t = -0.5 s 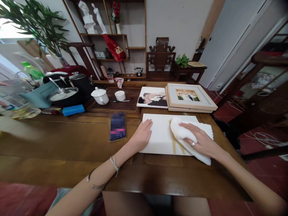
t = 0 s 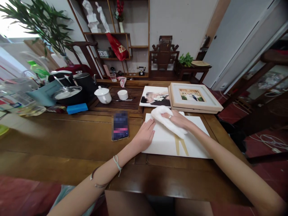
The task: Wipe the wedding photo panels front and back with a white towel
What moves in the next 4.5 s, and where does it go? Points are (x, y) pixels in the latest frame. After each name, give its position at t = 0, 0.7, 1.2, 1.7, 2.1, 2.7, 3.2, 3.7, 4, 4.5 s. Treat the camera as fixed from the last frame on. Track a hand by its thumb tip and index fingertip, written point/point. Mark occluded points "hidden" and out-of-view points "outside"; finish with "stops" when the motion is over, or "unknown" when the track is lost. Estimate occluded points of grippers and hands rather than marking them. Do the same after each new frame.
white towel: (167, 121) (174, 122) (182, 124) (175, 146) (176, 124) (176, 128) (186, 130) (209, 153) (205, 132) (207, 150)
right hand: (162, 114)/(165, 119) (169, 116)/(173, 122) (174, 122)/(172, 118) (172, 164)/(160, 145) (167, 136)/(162, 123) (167, 140)/(163, 125) (181, 137)/(173, 124) (208, 169)/(187, 147) (194, 133)/(191, 121) (198, 157)/(186, 138)

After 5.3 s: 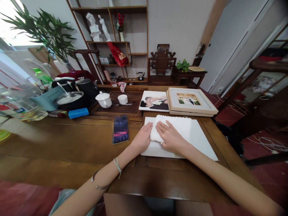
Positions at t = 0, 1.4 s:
white towel: (169, 130) (170, 123)
right hand: (163, 141)/(156, 127) (166, 133)/(158, 124)

